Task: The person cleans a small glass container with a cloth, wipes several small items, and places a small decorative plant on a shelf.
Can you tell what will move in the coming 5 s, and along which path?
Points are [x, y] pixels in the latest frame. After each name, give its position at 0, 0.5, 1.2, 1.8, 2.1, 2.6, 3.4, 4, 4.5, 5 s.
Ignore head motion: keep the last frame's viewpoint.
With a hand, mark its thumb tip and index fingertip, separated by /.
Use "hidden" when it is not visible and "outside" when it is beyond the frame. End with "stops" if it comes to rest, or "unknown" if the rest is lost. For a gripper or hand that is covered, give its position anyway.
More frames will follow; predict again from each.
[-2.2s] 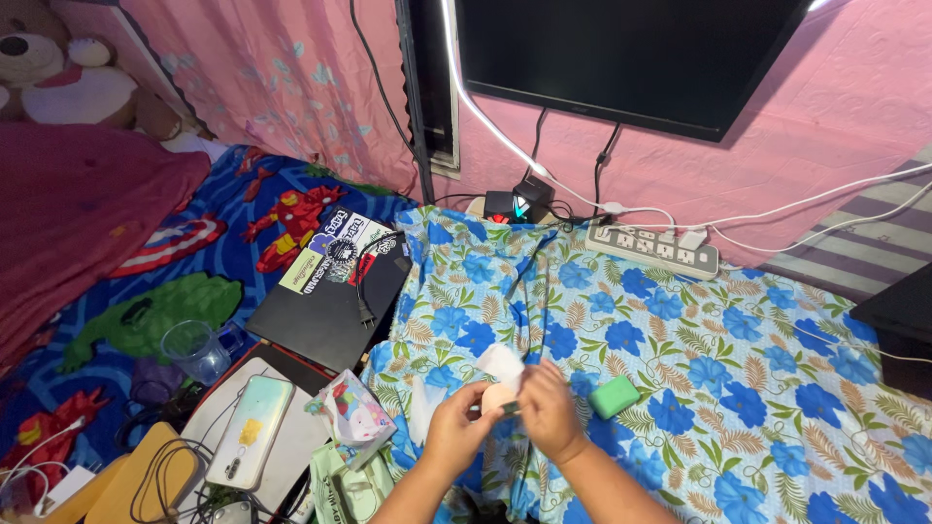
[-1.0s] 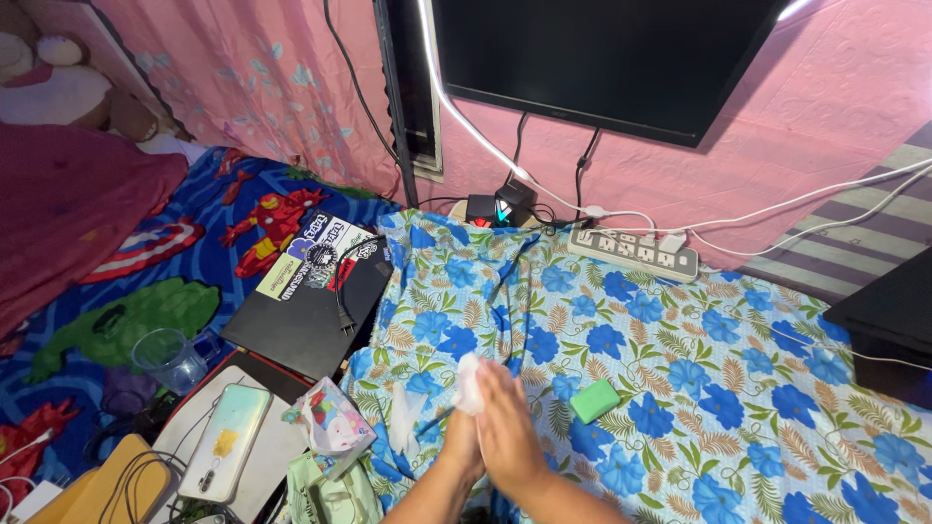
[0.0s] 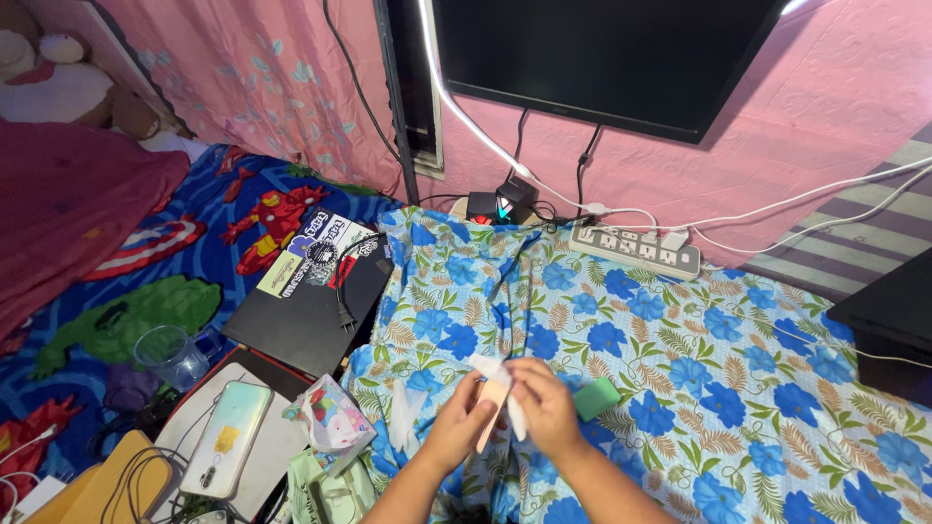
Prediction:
peach digital clock: [491, 406] [485, 370] [510, 381] [519, 381] [544, 372] [918, 286] outside outside hidden hidden
white wet wipe: [504, 387] [518, 369] [532, 349] [551, 372] [574, 440] [574, 440] [574, 440] [574, 440] [574, 440] [549, 399]
small green case: [596, 397] [596, 397] [596, 397] [596, 397] [596, 397] [596, 397] [596, 397] [596, 397] [596, 397] [577, 415]
left hand: [493, 401]/[490, 368] [454, 358]/[462, 352] [485, 369]/[514, 368] [487, 366]/[512, 373] [516, 352]/[529, 361] [856, 255]/[850, 265] outside unknown
right hand: [516, 383]/[510, 373] [530, 379]/[531, 366] [530, 373]/[534, 367] [550, 377]/[541, 367] [572, 398]/[573, 376] outside outside outside [890, 325]/[899, 311] [604, 425]/[583, 398]

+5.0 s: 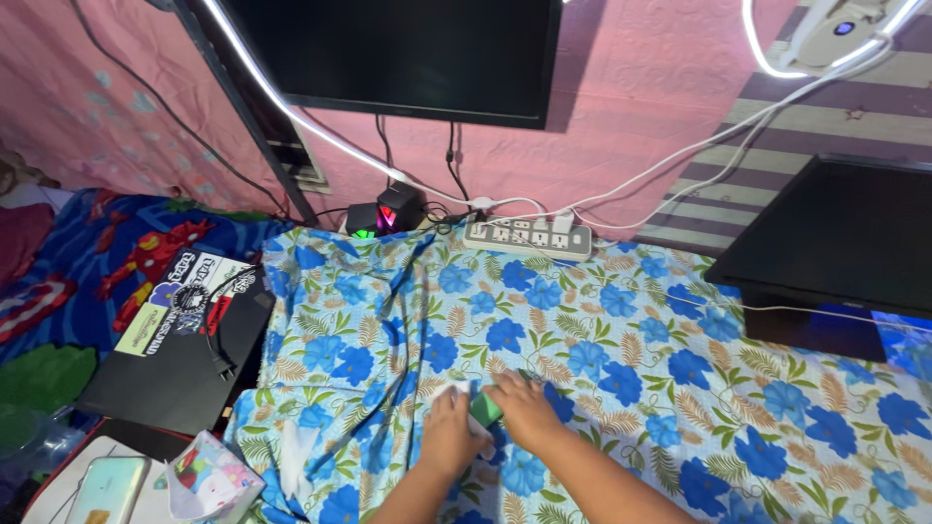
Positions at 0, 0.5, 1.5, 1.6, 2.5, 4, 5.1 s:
white wet wipe: [457, 396] [477, 373] outside outside [866, 224] [334, 420] outside
white wet wipe: [296, 456] [296, 456] hidden hidden hidden [274, 444] outside
small green case: [485, 408] [505, 380] hidden hidden hidden hidden hidden
left hand: [485, 440]/[466, 393] [481, 378]/[479, 374] outside outside [859, 241]/[858, 231] [303, 485]/[302, 468] outside
right hand: [512, 412]/[489, 390] [507, 385]/[508, 368] unknown

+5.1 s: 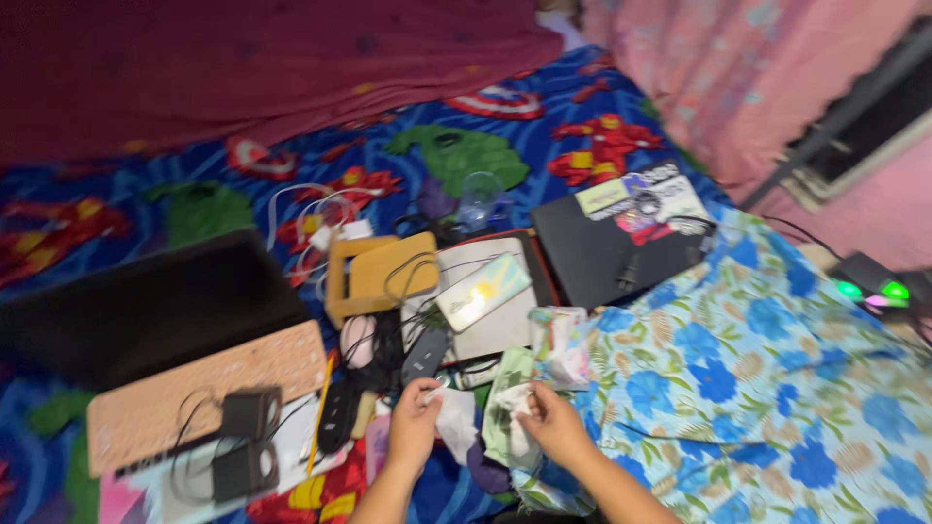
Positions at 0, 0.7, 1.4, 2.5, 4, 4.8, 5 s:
white wet wipe: [520, 412] [447, 426] hidden hidden hidden hidden hidden
white wet wipe: [454, 418] [429, 455] hidden hidden hidden hidden hidden
small black LED speaker: [855, 277] [855, 277] [855, 277] [855, 277] [855, 277] [848, 268] [847, 242]
small black LED speaker: [903, 291] [903, 291] [903, 291] [903, 291] [903, 291] [931, 270] outside
blue floral cloth: [772, 415] [772, 415] outside outside outside outside outside
left hand: [442, 401]/[441, 391] [426, 466]/[422, 438] [632, 455]/[646, 427] [657, 425]/[675, 397] [773, 327]/[778, 312] [867, 283]/[849, 240] [872, 259]/[854, 216]
right hand: [518, 420]/[520, 394] [459, 444]/[453, 432] [673, 469]/[678, 455] outside [830, 388]/[836, 379] [877, 292]/outside [901, 289]/outside

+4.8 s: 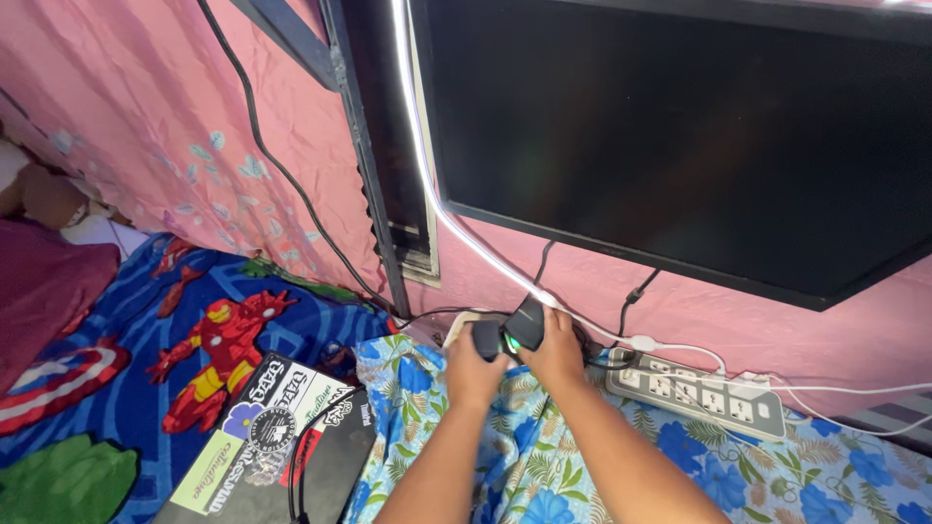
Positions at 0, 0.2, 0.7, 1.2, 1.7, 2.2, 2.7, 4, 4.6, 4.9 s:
small black LED speaker: [488, 339] [463, 334] [570, 477] outside outside outside outside hidden hidden hidden
small black LED speaker: [526, 325] [530, 326] [661, 450] [683, 515] [662, 487] [662, 487] [662, 487] hidden hidden hidden
blue floral cloth: [648, 458] [648, 458] [648, 458] [648, 458] [578, 481] [539, 462] [568, 441] [566, 420] [512, 405] [519, 394]
left hand: [505, 356]/[467, 323] [484, 351]/[444, 319] [582, 523]/[548, 449] outside/[603, 514] [489, 388]/[493, 375] [486, 437]/[483, 427] [492, 436]/[483, 409] [488, 373]/[473, 351] [491, 381]/[484, 352] [493, 348]/[486, 320]
right hand: [518, 348]/[549, 299] [524, 353]/[555, 300] [661, 467]/[664, 389] outside/[670, 456] [554, 375]/[552, 370] [528, 389]/[522, 376] [578, 364]/[570, 347] [540, 367]/[537, 363] [493, 325]/[491, 321] [485, 307]/[486, 303]

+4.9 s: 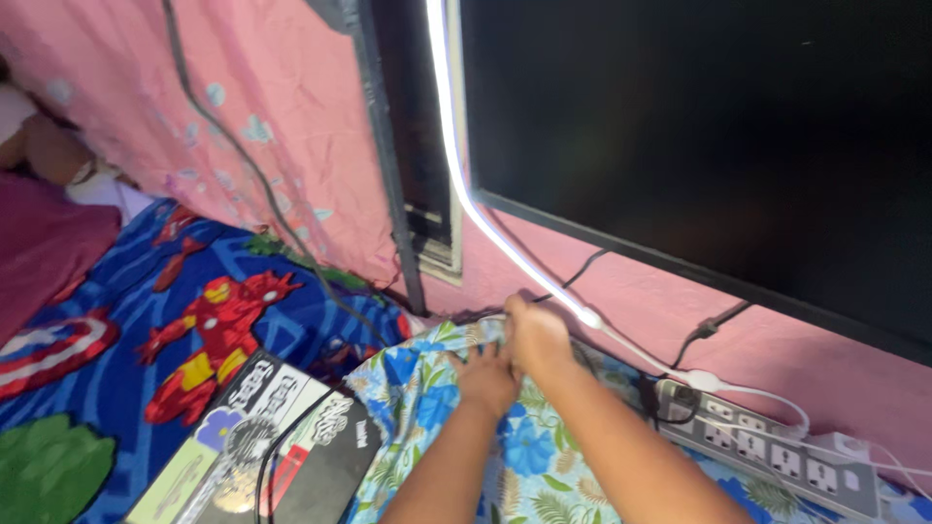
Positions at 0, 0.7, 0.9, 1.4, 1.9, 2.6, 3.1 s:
left hand: [516, 369]/[508, 334] [500, 330]/[492, 308] [502, 330]/[491, 309] [488, 331]/[477, 333] [461, 362]/[453, 354] [484, 339]/[467, 330] [530, 350]/[528, 325]
right hand: [509, 322]/[511, 318] [550, 368]/[561, 333] [553, 370]/[547, 329] [543, 362]/[547, 332] [521, 374]/[541, 340] [523, 393]/[545, 345] [549, 373]/[564, 339]

